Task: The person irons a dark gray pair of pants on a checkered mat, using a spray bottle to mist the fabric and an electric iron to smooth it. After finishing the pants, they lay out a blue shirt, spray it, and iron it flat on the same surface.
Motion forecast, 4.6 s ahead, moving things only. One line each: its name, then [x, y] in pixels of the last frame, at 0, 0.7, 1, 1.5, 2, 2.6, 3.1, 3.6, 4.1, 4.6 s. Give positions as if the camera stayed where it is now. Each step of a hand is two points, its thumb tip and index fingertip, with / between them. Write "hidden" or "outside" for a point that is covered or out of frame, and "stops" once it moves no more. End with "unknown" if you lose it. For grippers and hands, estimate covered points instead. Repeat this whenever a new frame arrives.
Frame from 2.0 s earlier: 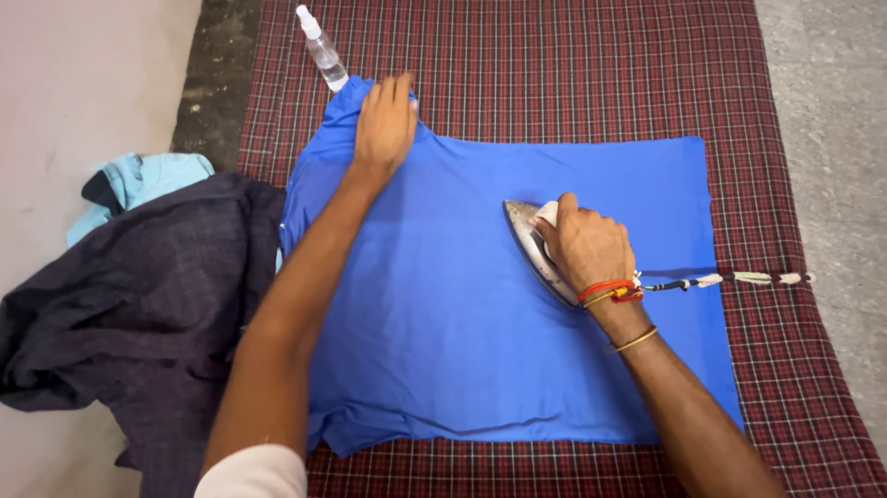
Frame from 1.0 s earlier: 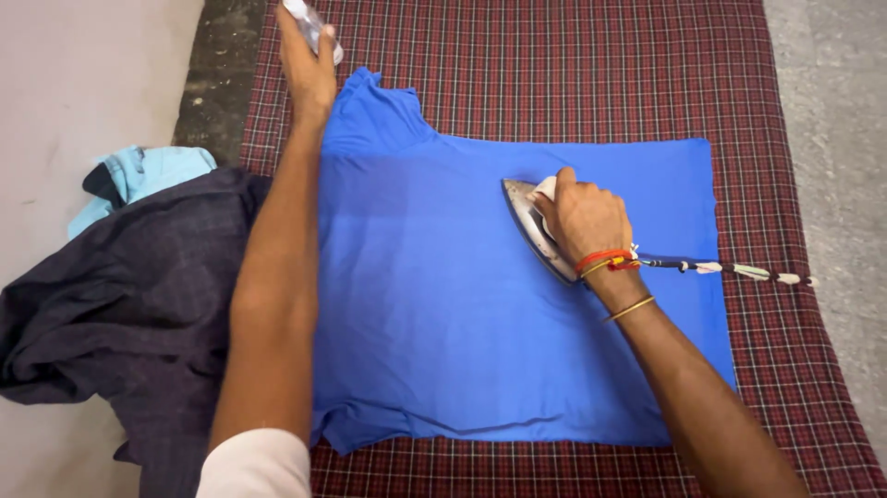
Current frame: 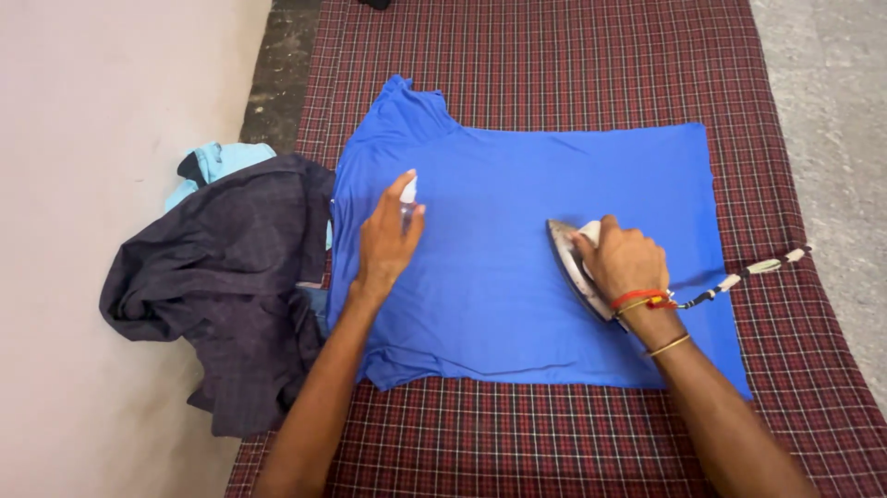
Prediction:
electric iron: [586, 268] [574, 192] [579, 264] [580, 253] [560, 223] [485, 208] [510, 273] [498, 222] [492, 232] [595, 240]
small clear spray bottle: [407, 205] [393, 225] [409, 226] [424, 235] [420, 232] [413, 226] stops
left hand: [419, 206]/[407, 173] [407, 223]/[392, 190] [419, 226]/[418, 197] [430, 234]/[437, 209] [428, 234]/[431, 205] [422, 232]/[416, 198] stops
right hand: [569, 237]/[606, 238] [553, 146]/[589, 153] [560, 234]/[592, 240] [562, 213]/[598, 221] [538, 206]/[564, 199] [456, 183]/[491, 176] [488, 262]/[516, 257] [472, 201]/[508, 193] [470, 217]/[494, 208] [578, 212]/[610, 206]

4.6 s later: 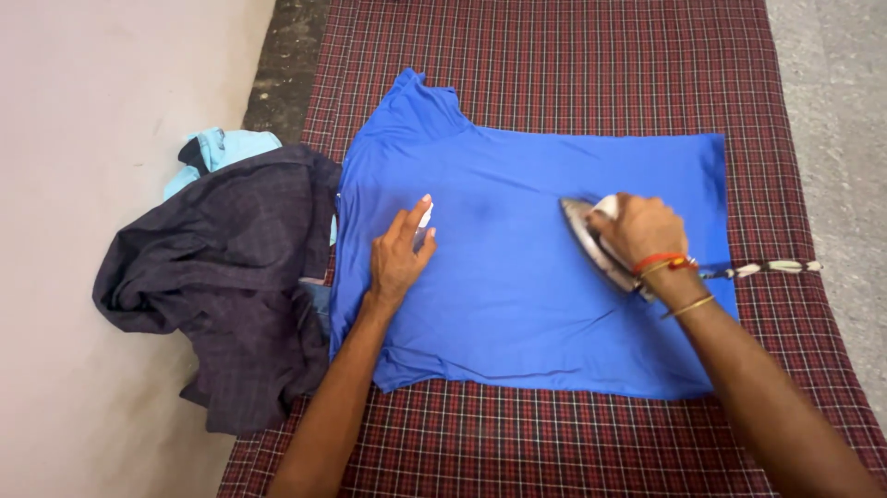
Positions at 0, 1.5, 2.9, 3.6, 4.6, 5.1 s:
electric iron: [604, 245] [724, 236] [536, 236] [553, 219] [629, 305] [573, 217]
small clear spray bottle: [421, 224] [422, 225] [421, 227] [418, 225] [420, 224] [527, 185]
left hand: [432, 230]/[426, 194] [430, 228]/[424, 193] [430, 230]/[424, 196] [427, 229]/[418, 195] [429, 225]/[422, 190] [535, 198]/[549, 151]
right hand: [589, 217]/[620, 211] [712, 199]/[740, 201] [522, 221]/[541, 212] [538, 188]/[568, 177] [610, 289]/[622, 273] [556, 181]/[587, 175]

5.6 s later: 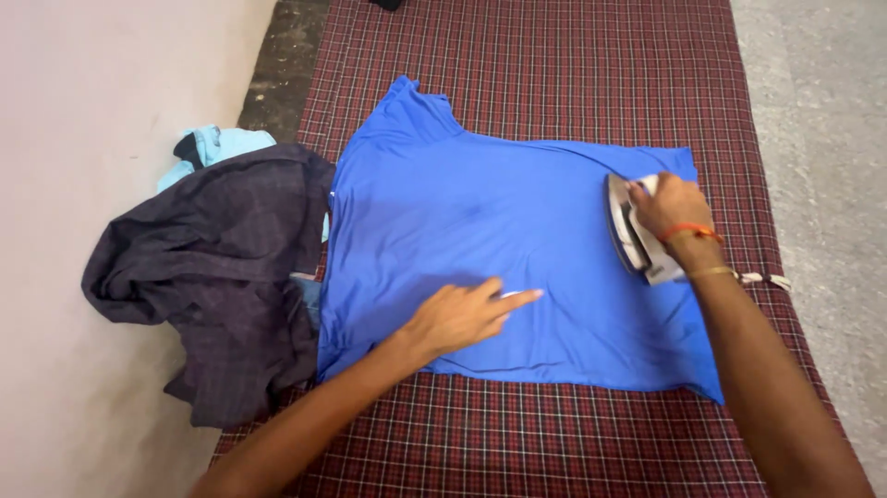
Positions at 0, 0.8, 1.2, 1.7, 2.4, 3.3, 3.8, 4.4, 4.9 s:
electric iron: [638, 228] [617, 231] [623, 197] [619, 194] [612, 247] [612, 201] [609, 259] [615, 188] [603, 219]
small clear spray bottle: [504, 297] [484, 278] [508, 187] [338, 177] [352, 182] [362, 186] stops
left hand: [503, 320]/[538, 292] [483, 302]/[509, 270] [516, 203]/[539, 172] [348, 178]/[325, 147] [364, 178]/[350, 149] [372, 186]/[360, 155] stops
right hand: [631, 186]/[660, 190] [611, 189]/[640, 196] [614, 150]/[643, 158] [600, 144]/[634, 155] [601, 197]/[628, 210] [598, 154]/[626, 166] [597, 215]/[627, 223] [603, 135]/[633, 150] [591, 173]/[620, 181]

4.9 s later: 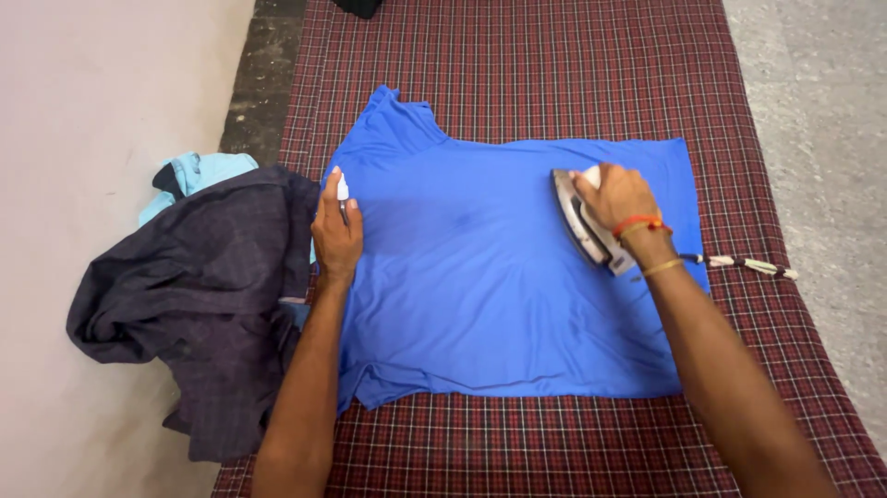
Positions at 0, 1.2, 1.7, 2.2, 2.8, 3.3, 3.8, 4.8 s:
electric iron: [589, 220] [576, 177] [570, 247] [605, 259] [607, 194] [592, 277] [591, 226] [586, 273]
right hand: [573, 175]/[603, 181] [560, 127]/[591, 139] [549, 213]/[569, 211] [591, 223]/[622, 225] [589, 149]/[620, 153] [579, 244]/[608, 245] [578, 185]/[609, 190] [572, 242]/[594, 241]

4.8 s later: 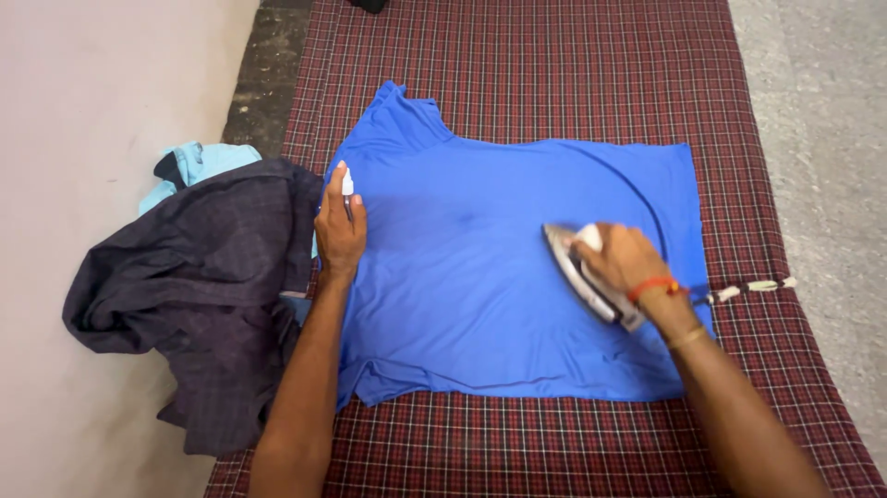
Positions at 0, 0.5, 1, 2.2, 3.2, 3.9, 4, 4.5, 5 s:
electric iron: [588, 274] [588, 247] [586, 197] [574, 224] [567, 275] [566, 209] [567, 198] [573, 187] [560, 274]
right hand: [574, 242]/[596, 242] [574, 210]/[605, 211] [569, 156]/[599, 161] [561, 184]/[591, 187] [553, 246]/[581, 246] [551, 168]/[581, 169] [552, 158]/[582, 160] [552, 144]/[584, 151] [548, 246]/[572, 245]

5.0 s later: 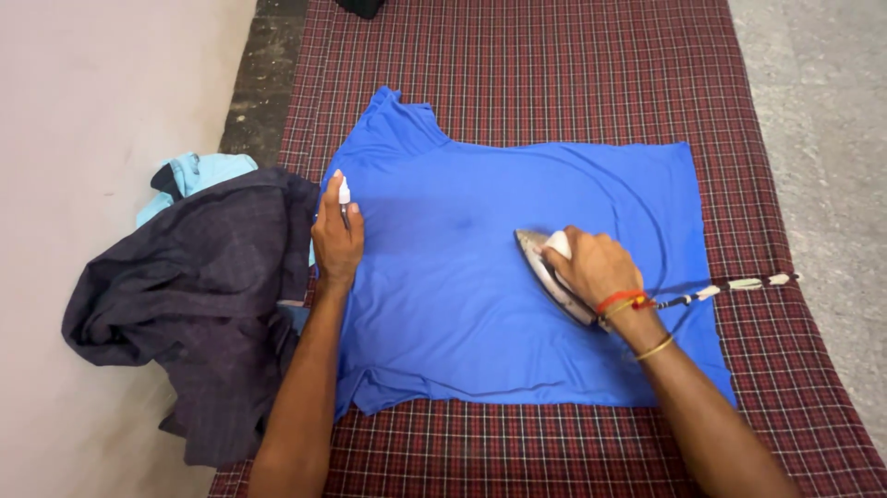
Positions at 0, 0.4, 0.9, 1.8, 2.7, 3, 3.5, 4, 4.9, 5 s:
electric iron: [557, 277] [558, 249] [559, 187] [494, 268] [499, 208] [515, 273] [578, 244] [590, 185] [549, 284] [545, 270]
right hand: [544, 249]/[569, 247] [543, 215]/[574, 215] [539, 144]/[570, 146] [479, 242]/[503, 237] [475, 170]/[504, 165] [497, 248]/[519, 244] [563, 208]/[595, 210] [577, 142]/[604, 150] [532, 258]/[557, 254] [528, 242]/[555, 240]

